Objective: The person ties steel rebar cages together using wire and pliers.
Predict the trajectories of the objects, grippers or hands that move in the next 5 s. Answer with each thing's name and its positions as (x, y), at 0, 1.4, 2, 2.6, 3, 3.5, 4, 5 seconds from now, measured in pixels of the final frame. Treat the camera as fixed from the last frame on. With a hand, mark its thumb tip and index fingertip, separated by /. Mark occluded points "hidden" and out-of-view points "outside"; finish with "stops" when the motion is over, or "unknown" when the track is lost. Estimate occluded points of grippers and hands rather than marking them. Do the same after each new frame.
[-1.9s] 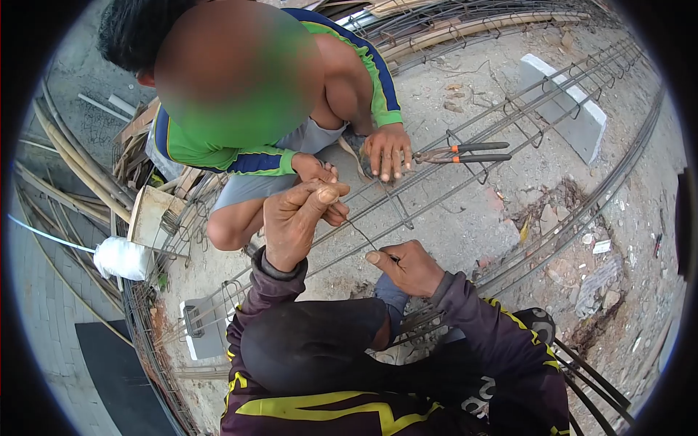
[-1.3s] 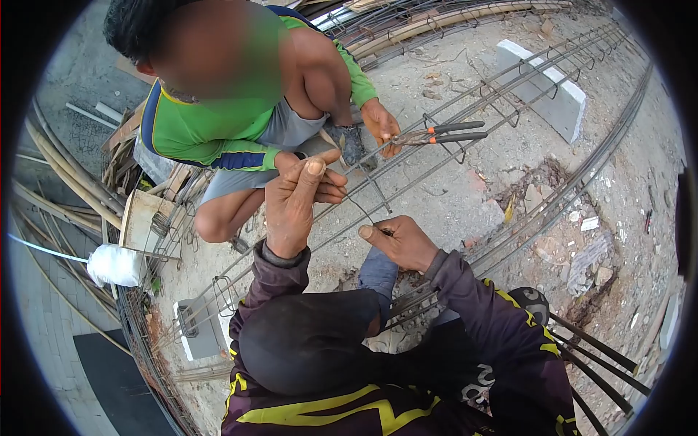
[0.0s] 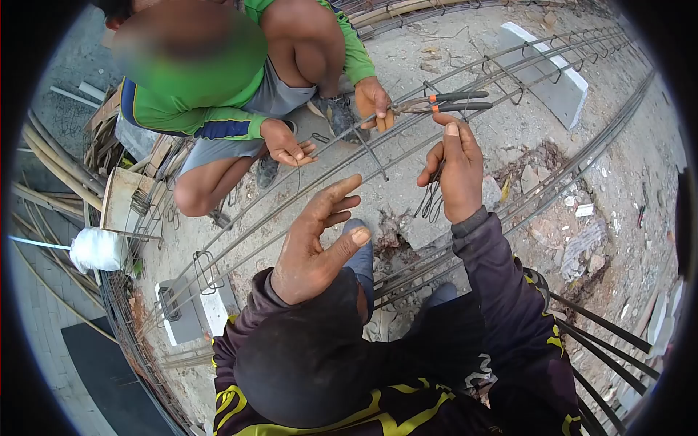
bundle of tie wires: (433, 194) (509, 173) (502, 176) (489, 171) (481, 179) (479, 188) (488, 178) (487, 182)
left hand: (368, 236)/(351, 178) (389, 173)/(384, 158) (388, 177)/(386, 159) (387, 177)/(385, 157) (385, 177)/(386, 158) (388, 175)/(387, 158) (387, 174)/(370, 162) (389, 167)/(382, 183)
right hand: (448, 126)/(427, 123) (508, 98)/(489, 81) (502, 106)/(487, 92) (485, 109)/(477, 94) (470, 118)/(464, 102) (465, 121)/(455, 98) (486, 111)/(479, 84) (485, 109)/(480, 78)

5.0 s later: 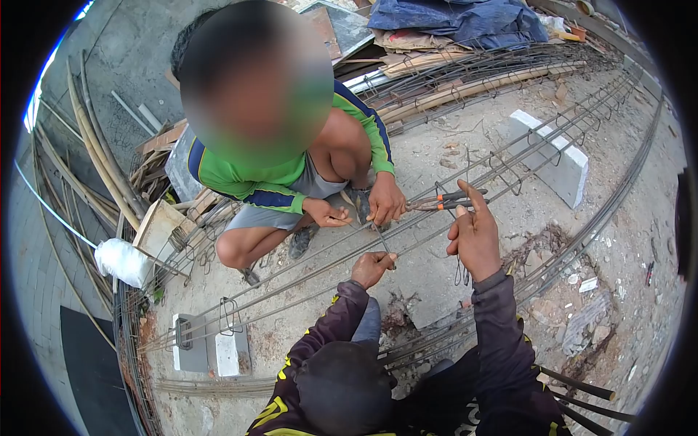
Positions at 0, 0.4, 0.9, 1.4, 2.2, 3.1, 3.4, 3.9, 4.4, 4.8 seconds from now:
bundle of tie wires: (461, 268) (477, 257) (478, 252) (479, 252) (481, 252) (478, 251) (480, 252) (472, 247) (465, 249) (463, 251)
right hand: (461, 211)/(461, 184) (484, 203)/(486, 175) (490, 198)/(493, 171) (491, 199)/(492, 172) (493, 197)/(496, 170) (488, 196)/(491, 171) (491, 194)/(494, 168) (486, 195)/(489, 168) stops

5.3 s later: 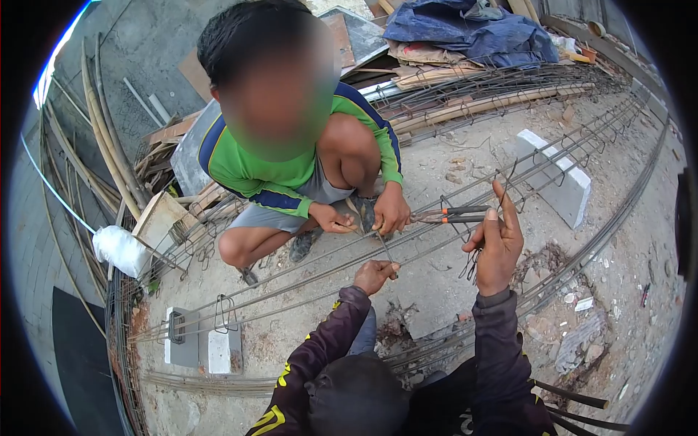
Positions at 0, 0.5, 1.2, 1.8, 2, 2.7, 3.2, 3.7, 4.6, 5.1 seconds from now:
bundle of tie wires: (471, 263) (468, 265) (472, 263) (484, 257) (475, 259) (421, 287) (415, 306) (414, 302) (414, 296) (421, 290)
right hand: (495, 208)/(495, 183) (492, 210)/(490, 185) (494, 206)/(491, 184) (505, 205)/(504, 188) (493, 208)/(492, 192) (423, 291)/(416, 291) (421, 314)/(424, 319) (420, 311)/(421, 309) (423, 304)/(421, 304) (429, 299)/(427, 300)

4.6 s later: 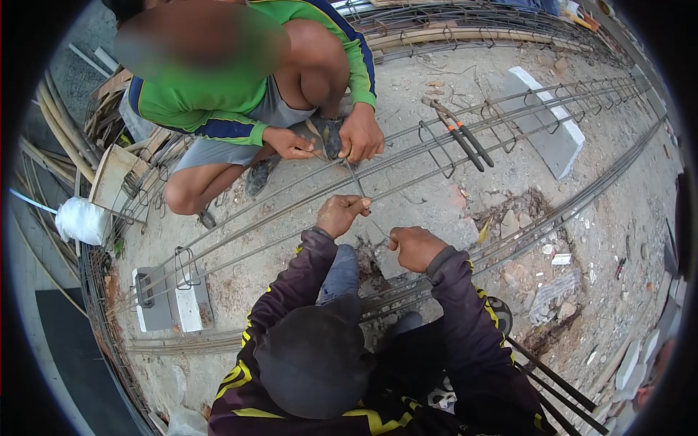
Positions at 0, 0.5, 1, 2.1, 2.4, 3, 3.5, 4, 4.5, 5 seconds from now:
bundle of tie wires: (389, 240) (397, 232) (379, 223) (340, 239) (363, 231) (386, 227) (380, 244) (377, 255) (371, 255) (366, 250)
right hand: (400, 250)/(397, 248) (407, 243)/(404, 244) (388, 231)/(384, 235) (373, 269)/(352, 251) (376, 252)/(362, 223) (391, 236)/(385, 228) (391, 259)/(388, 256) (383, 257)/(377, 254) (375, 254)/(368, 250) (373, 254)/(366, 250)

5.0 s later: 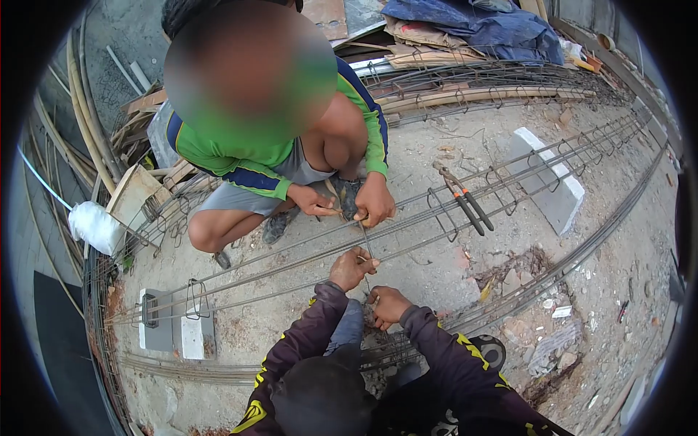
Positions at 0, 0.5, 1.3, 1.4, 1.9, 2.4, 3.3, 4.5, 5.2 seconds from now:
right hand: (378, 309)/(371, 305) (377, 307)/(374, 306) (383, 306)/(380, 302) (380, 307)/(381, 304) (382, 312)/(382, 307) (380, 313)/(382, 309) (384, 316)/(385, 318) stops

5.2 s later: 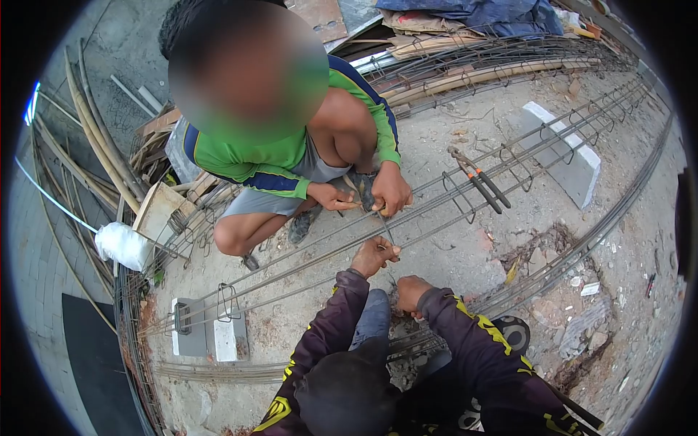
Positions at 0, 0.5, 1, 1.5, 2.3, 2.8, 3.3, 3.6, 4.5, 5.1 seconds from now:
bundle of tie wires: (396, 291) (399, 285) (397, 287) (405, 285) (410, 297) stops
right hand: (404, 301)/(407, 305) (405, 300)/(410, 302) (407, 299)/(410, 300) (413, 290)/(419, 300) (419, 305)/(413, 305) (415, 305)/(411, 306) stops

